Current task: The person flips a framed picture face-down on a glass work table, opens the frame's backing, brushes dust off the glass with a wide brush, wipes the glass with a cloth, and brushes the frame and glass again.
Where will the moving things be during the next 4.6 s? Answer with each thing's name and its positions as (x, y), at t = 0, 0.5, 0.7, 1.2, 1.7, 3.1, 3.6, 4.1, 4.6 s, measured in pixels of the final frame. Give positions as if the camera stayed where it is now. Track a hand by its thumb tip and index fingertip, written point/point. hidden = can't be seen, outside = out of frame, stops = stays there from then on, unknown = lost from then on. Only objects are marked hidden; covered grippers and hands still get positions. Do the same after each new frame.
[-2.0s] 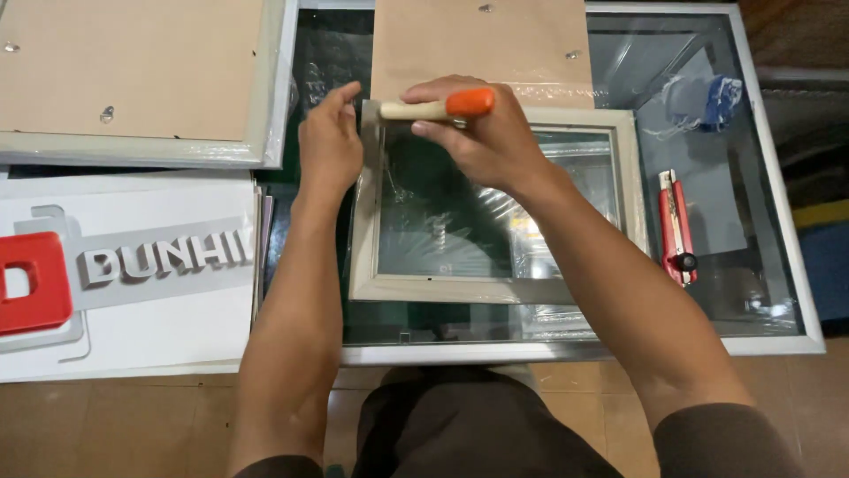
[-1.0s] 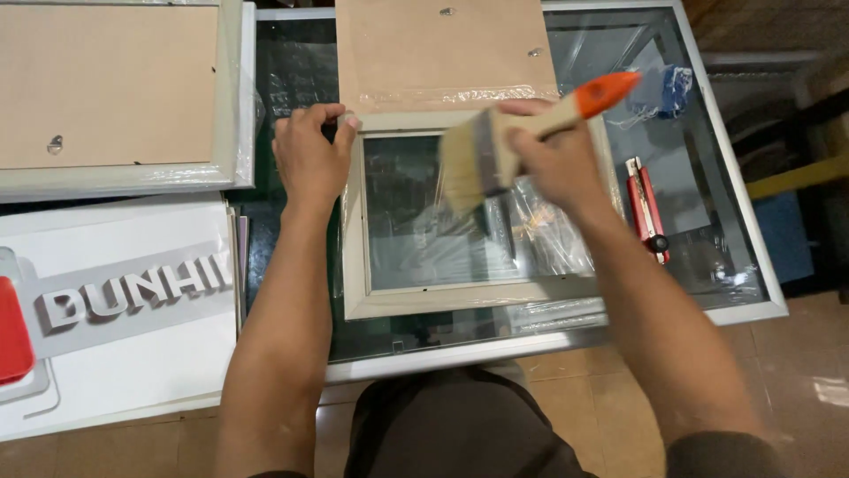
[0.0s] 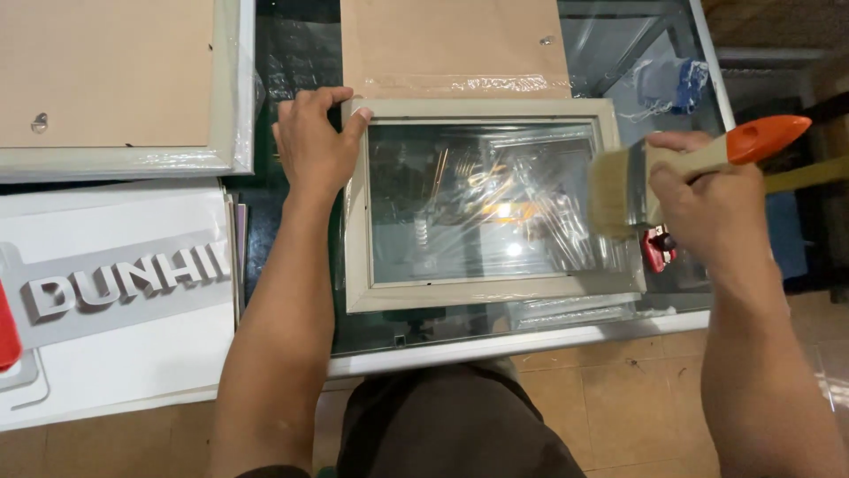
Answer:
wide paintbrush with orange-tipped handle: (683, 169) (492, 227) (677, 214) (615, 151) (573, 136) (459, 312) (434, 128) (634, 98) (508, 185)
left hand: (363, 111)/(347, 94) (363, 109)/(348, 96) (364, 110)/(349, 96) (361, 110)/(348, 98) (359, 110)/(344, 98) (338, 106)/(348, 101) (346, 106)/(351, 99) (343, 106)/(349, 100) (356, 106)/(347, 100)
right hand: (654, 170)/(640, 146) (480, 228)/(463, 196) (645, 214)/(633, 184) (594, 168)/(577, 138) (546, 151)/(533, 126) (444, 330)/(409, 320) (428, 117)/(422, 95) (627, 113)/(616, 100) (498, 181)/(488, 159)

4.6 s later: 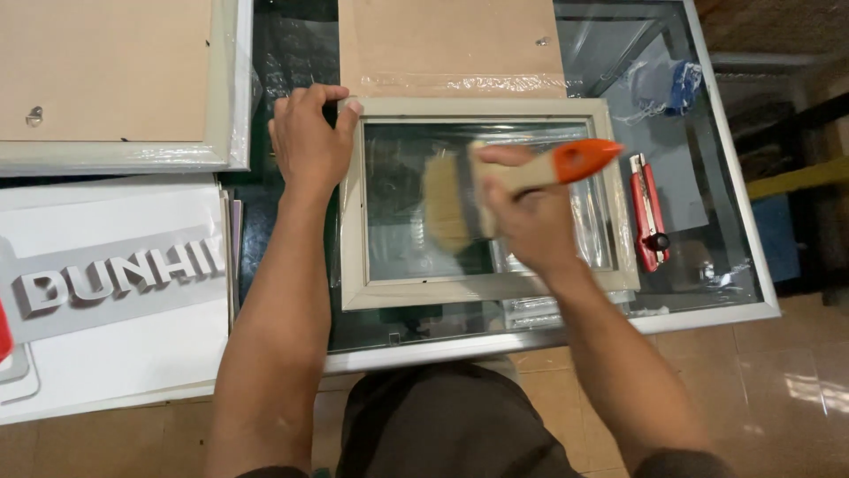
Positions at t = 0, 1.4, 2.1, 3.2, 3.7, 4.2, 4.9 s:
wide paintbrush with orange-tipped handle: (507, 181) (509, 128) (752, 168) (686, 180) stops
small blue cloth: (666, 85) (666, 85) (666, 85) (634, 75) (363, 178) (419, 136) (505, 156)
left hand: (354, 105)/(345, 98) (352, 106)/(345, 99) (349, 109)/(342, 104) (350, 118)/(338, 108) (350, 121)/(343, 109) (352, 119)/(347, 110) (417, 315)/(339, 217)
right hand: (494, 179)/(485, 158) (476, 127)/(471, 101) (727, 169)/(748, 178) (630, 87)/(638, 62) (383, 212)/(383, 183) (436, 164)/(436, 153) (499, 189)/(498, 163)

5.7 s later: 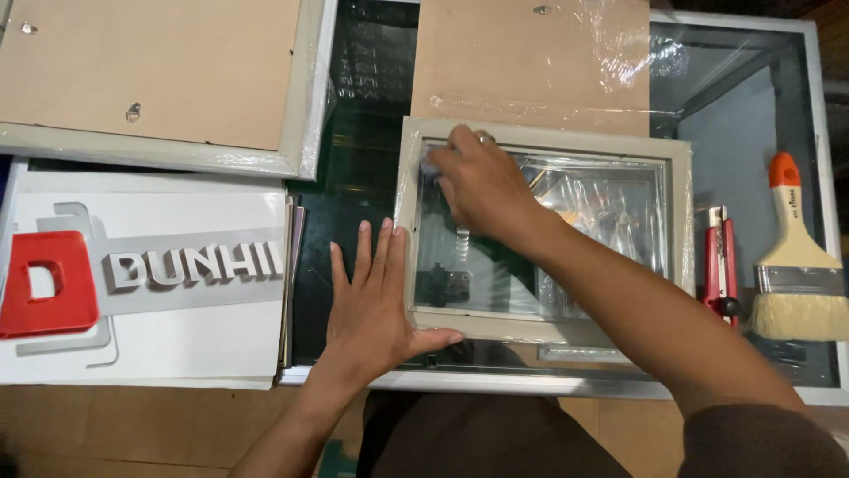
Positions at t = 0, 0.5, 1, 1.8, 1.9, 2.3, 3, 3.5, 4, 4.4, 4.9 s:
small blue cloth: (431, 162) (656, 171) (444, 197) (502, 275) (588, 263) (437, 224) (548, 189) (471, 165) (432, 152) (608, 193) (471, 190)
right hand: (445, 185)/(433, 168) (652, 184)/(659, 156) (452, 231)/(442, 213) (506, 289)/(501, 268) (589, 268)/(584, 247) (440, 245)/(445, 233) (555, 202)/(550, 189) (483, 176)/(481, 170) (439, 193)/(438, 177) (607, 199)/(607, 188) (473, 219)/(475, 205)

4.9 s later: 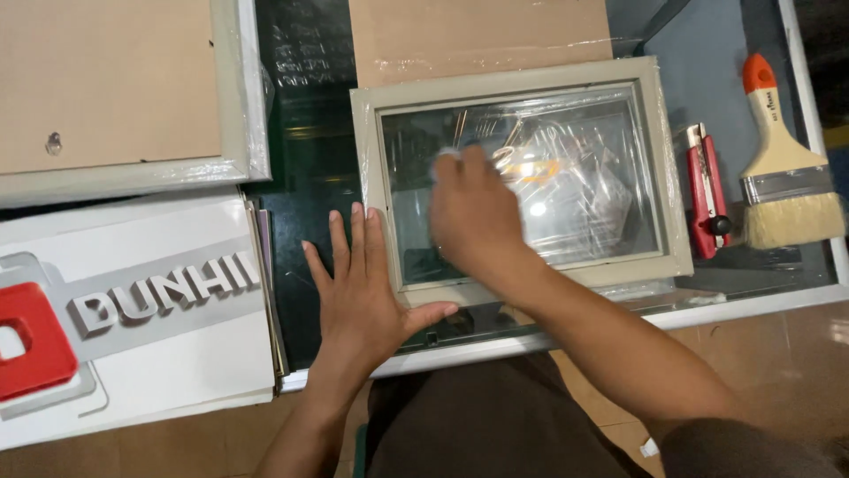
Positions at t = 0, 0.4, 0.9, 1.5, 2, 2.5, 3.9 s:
small blue cloth: (444, 158) (588, 166) (405, 208) (638, 206) (449, 233) (593, 185) (548, 147)
right hand: (451, 188)/(451, 173) (588, 179)/(583, 158) (410, 239)/(416, 221) (635, 225)/(641, 194) (468, 248)/(451, 222) (590, 201)/(591, 173) (563, 162)/(552, 140)

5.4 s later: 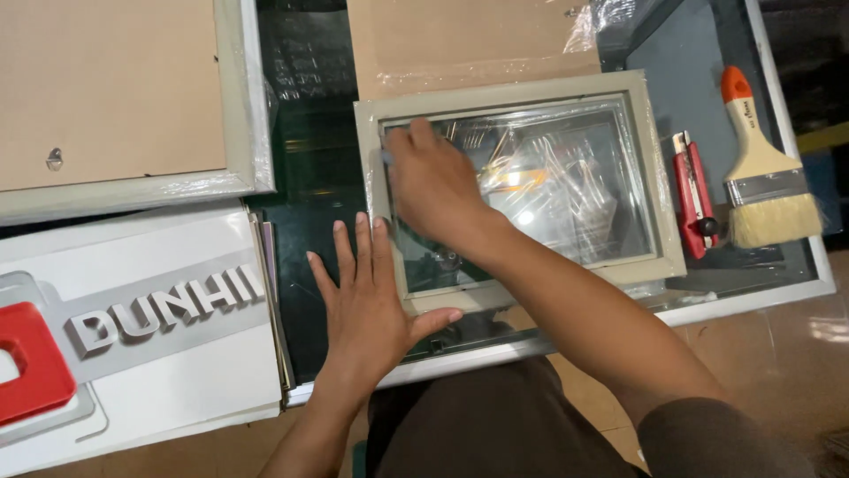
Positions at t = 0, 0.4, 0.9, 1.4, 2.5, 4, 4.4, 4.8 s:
small blue cloth: (389, 157) (633, 128) (392, 137) (461, 246) (631, 174) (618, 127) (389, 139) (620, 121)
right hand: (408, 171)/(407, 152) (630, 141)/(630, 121) (400, 151)/(392, 133) (480, 265)/(463, 245) (628, 184)/(634, 162) (613, 142)/(614, 118) (418, 168)/(408, 145) (613, 138)/(613, 115)

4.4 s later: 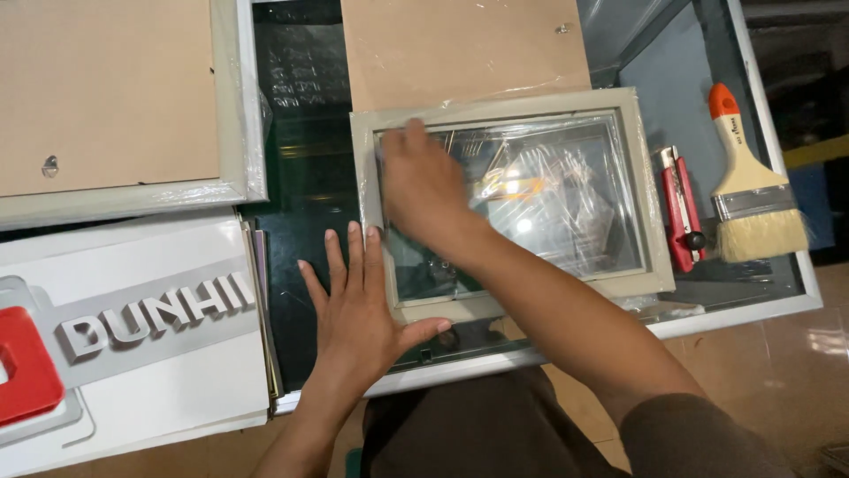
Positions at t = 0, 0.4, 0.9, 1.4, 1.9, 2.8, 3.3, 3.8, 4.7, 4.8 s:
small blue cloth: (383, 150) (612, 133) (389, 169) (551, 159) (574, 186) (628, 197) (410, 222) (508, 220) (605, 120) (608, 135)
right hand: (412, 178)/(403, 156) (605, 150)/(606, 127) (413, 210)/(403, 185) (554, 181)/(552, 163) (578, 205)/(572, 181) (618, 210)/(622, 184) (429, 260)/(420, 231) (513, 243)/(512, 221) (616, 138)/(613, 116) (615, 155)/(616, 135)

